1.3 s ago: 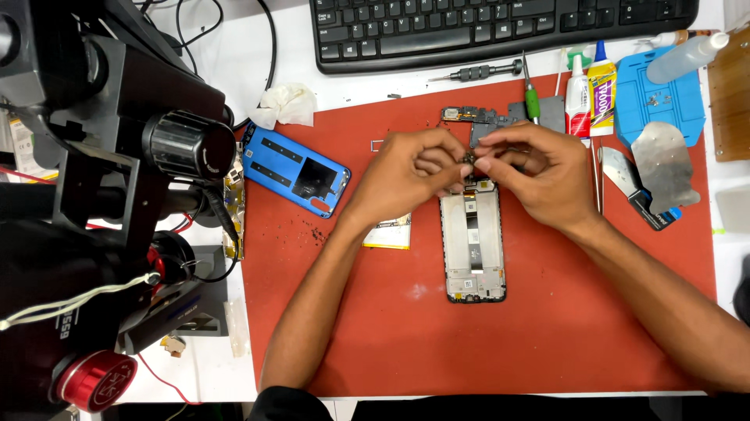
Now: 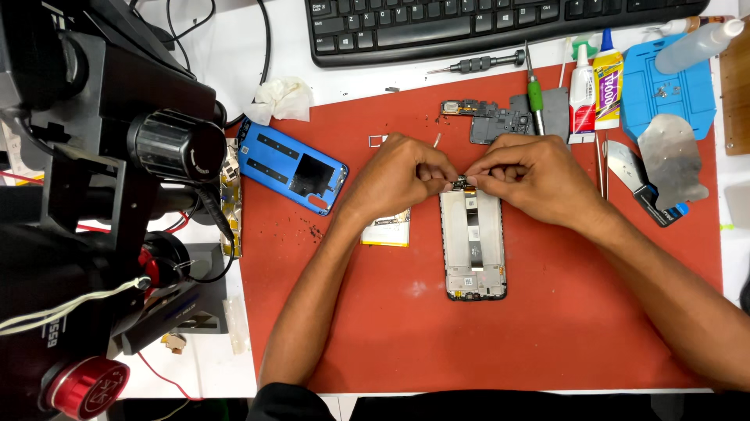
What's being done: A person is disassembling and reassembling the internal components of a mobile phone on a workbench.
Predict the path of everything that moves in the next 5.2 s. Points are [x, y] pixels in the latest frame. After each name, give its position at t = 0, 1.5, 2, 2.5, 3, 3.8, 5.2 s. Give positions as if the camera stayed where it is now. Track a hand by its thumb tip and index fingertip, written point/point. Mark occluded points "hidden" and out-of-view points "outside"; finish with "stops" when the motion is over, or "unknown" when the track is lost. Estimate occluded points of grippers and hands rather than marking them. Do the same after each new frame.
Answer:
left hand: [442, 188]/[457, 175] [440, 187]/[449, 186] [447, 182]/[452, 172] [448, 180]/[447, 180] [447, 178]/[447, 180] [445, 173]/[454, 178] [444, 179]/[452, 175]
right hand: [477, 179]/[471, 173] [474, 181]/[477, 176] [476, 181]/[472, 172] [470, 198]/[472, 191] [465, 203]/[471, 194] [463, 203]/[453, 184] [455, 190]/[457, 188]

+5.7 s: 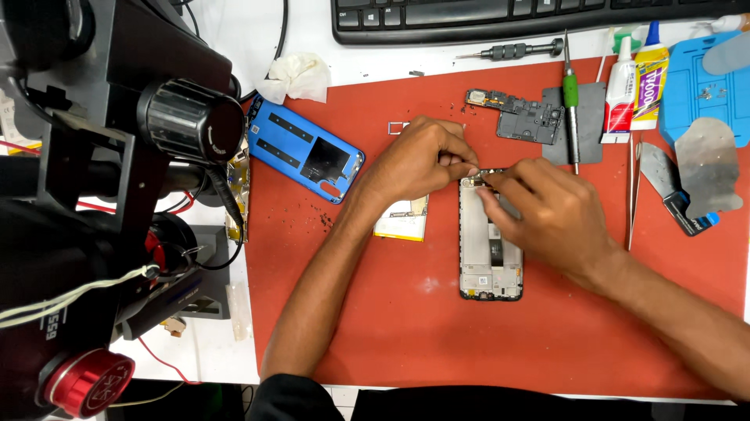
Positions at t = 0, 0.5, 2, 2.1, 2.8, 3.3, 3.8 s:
left hand: [467, 171]/[475, 168] [468, 172]/[474, 169] [467, 172]/[475, 168] [467, 172]/[475, 168] [479, 171]/[483, 170] [482, 178]/[468, 173] [481, 163]/[475, 163]
right hand: [480, 188]/[488, 184] [469, 215]/[478, 185] [476, 202]/[479, 184] [476, 199]/[482, 187] [521, 153]/[513, 155] [510, 156]/[507, 152] [506, 161]/[500, 153]

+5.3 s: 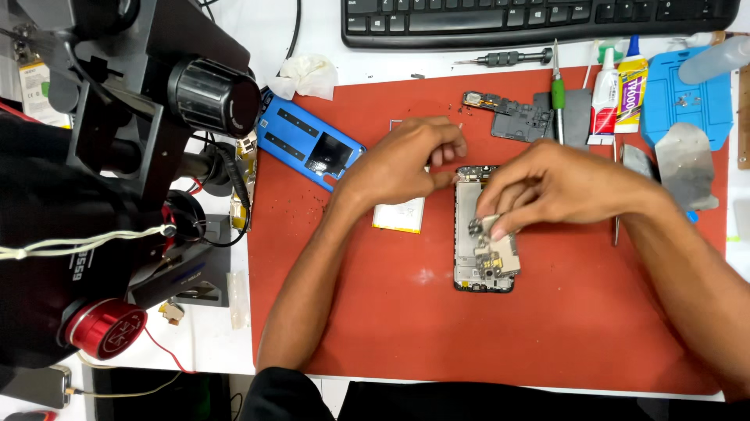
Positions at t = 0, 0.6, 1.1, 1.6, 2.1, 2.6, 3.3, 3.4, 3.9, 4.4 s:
open phone chassis: [484, 229] [484, 229] [484, 229] [484, 229] [486, 228] [492, 231] [482, 214] [481, 211] [498, 204] [501, 210]
phone motherboard: [496, 249] [495, 249] [470, 235] [442, 257] [470, 331] [485, 333] [459, 308] [454, 274] [438, 192] [451, 199]
left hand: [455, 180]/[459, 163] [461, 248]/[486, 218] [450, 245]/[465, 203] [421, 254]/[446, 234] [457, 327]/[491, 312] [467, 326]/[496, 318] [441, 312]/[467, 298] [438, 285]/[461, 264] [427, 198]/[422, 181] [449, 187]/[464, 154]
right hand: [497, 230]/[481, 212] [486, 241]/[486, 224] [481, 223]/[479, 201] [503, 250]/[479, 246] [481, 193]/[472, 167] [567, 194]/[459, 189] [520, 221]/[480, 175] [517, 226]/[489, 173] [505, 236]/[537, 173] [467, 194]/[461, 159]

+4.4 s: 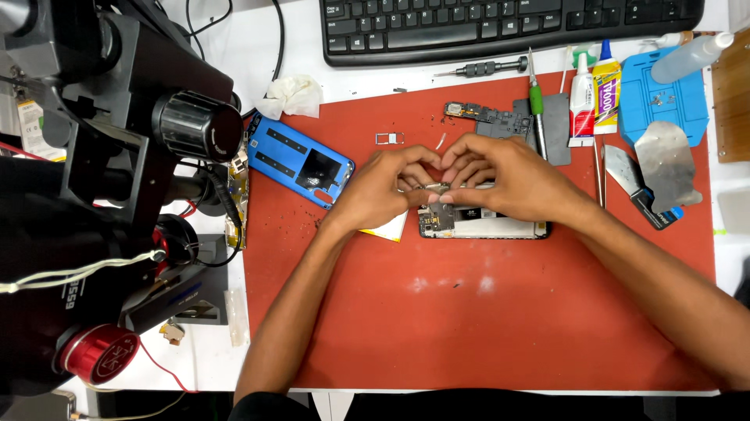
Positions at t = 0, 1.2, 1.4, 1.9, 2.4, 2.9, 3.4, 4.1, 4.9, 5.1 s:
white phone battery with yellow edges: [388, 225] [388, 225] [388, 225] [388, 225] [388, 225] [382, 209] [389, 183] [494, 207] [504, 214] [506, 213]
left hand: [433, 197]/[446, 164] [436, 210]/[439, 188] [436, 212]/[439, 192] [436, 212]/[439, 188] [414, 183]/[412, 162] [380, 218]/[388, 169] [391, 189]/[403, 146] [487, 210]/[471, 186] [504, 215]/[475, 199] [482, 210]/[471, 181]
right hand: [451, 202]/[444, 169] [480, 226]/[474, 206] [477, 227]/[471, 204] [479, 223]/[473, 205] [464, 217]/[463, 204] [466, 177]/[466, 177] [475, 225]/[462, 210] [522, 226]/[507, 226] [515, 225]/[494, 209] [510, 218]/[490, 202]

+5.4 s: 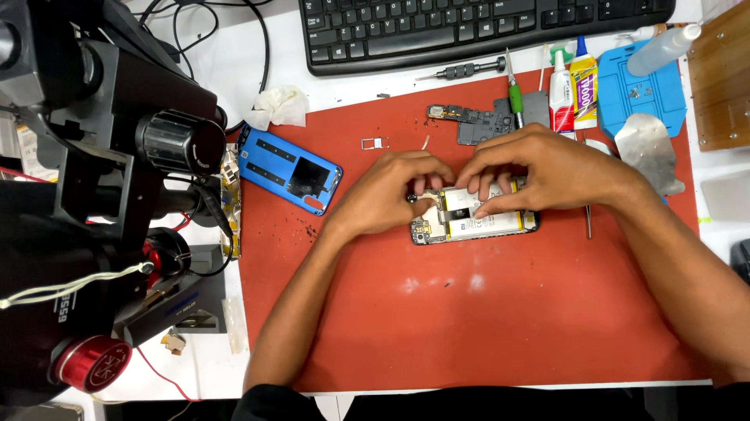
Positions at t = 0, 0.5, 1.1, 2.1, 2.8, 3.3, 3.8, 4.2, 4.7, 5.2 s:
left hand: [433, 203]/[447, 187] [424, 211]/[433, 187] [432, 216]/[431, 190] [429, 218]/[431, 188] [427, 218]/[429, 189] [431, 213]/[432, 189] [439, 218]/[437, 191] [440, 213]/[439, 189] [436, 220]/[434, 187] [441, 221]/[437, 191]
right hand: [478, 220]/[458, 190] [458, 233]/[457, 221] [455, 228]/[456, 222] [449, 223]/[450, 221] [439, 231]/[453, 224] [443, 216]/[445, 221] [453, 175]/[472, 198] [452, 178]/[451, 193] [457, 172]/[452, 189] [446, 192]/[441, 198]

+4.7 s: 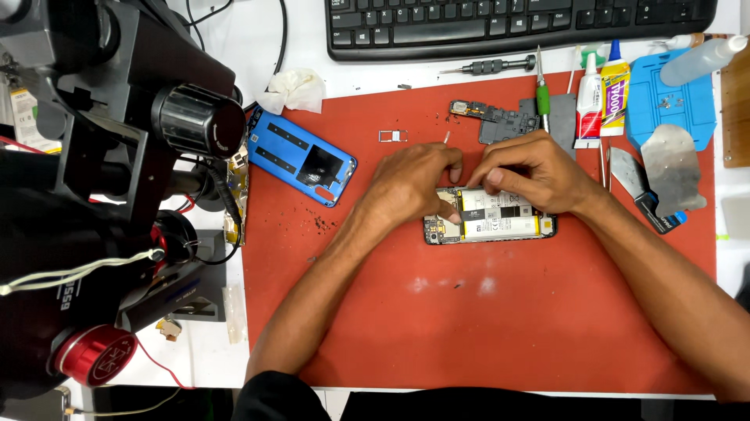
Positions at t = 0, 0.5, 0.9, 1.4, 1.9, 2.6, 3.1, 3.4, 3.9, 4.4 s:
narrow black speaker module: [477, 110] [477, 110] [477, 110] [477, 110] [477, 110] [477, 110] [477, 110] [479, 110] [492, 98] [477, 127]
left hand: [452, 218]/[452, 184] [456, 220]/[455, 189] [439, 222]/[448, 183] [427, 208]/[447, 184] [421, 199]/[445, 183] [420, 192]/[446, 183] [464, 213]/[450, 180] [460, 210]/[451, 183] [462, 181]/[456, 170] [463, 130]/[465, 108]
right hand: [482, 171]/[473, 188] [468, 190]/[462, 197] [469, 205]/[461, 204] [468, 210]/[468, 210] [463, 219]/[465, 210] [450, 220]/[465, 215] [498, 138]/[510, 157] [497, 112]/[497, 96] [512, 100]/[511, 92] [505, 136]/[503, 114]

